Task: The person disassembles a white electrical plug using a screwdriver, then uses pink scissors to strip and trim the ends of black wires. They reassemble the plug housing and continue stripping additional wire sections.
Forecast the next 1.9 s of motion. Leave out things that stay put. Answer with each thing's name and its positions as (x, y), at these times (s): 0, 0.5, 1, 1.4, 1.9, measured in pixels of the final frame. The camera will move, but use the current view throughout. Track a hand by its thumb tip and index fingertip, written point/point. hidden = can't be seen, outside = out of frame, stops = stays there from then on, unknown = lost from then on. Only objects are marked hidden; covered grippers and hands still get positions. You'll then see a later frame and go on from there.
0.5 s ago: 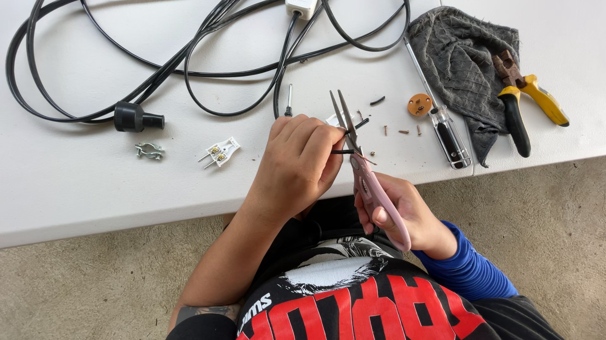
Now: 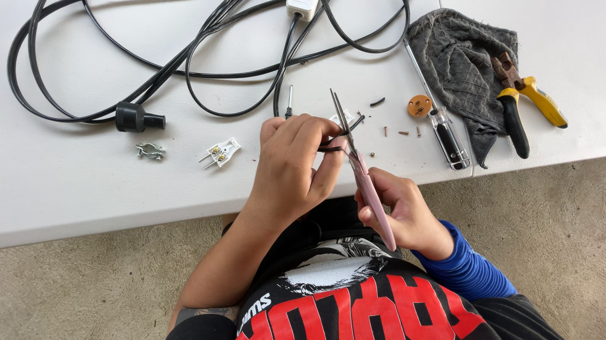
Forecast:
pink scissors: (362, 172) (363, 174) (363, 174) (387, 172) (465, 85)
left hand: (340, 143)/(335, 139) (337, 150)/(337, 146) (340, 150)/(339, 143) (340, 149)/(343, 144) (331, 148)/(333, 155)
right hand: (358, 211)/(362, 201) (372, 220)/(359, 203) (368, 216)/(363, 205) (401, 216)/(383, 199) (479, 101)/(498, 91)

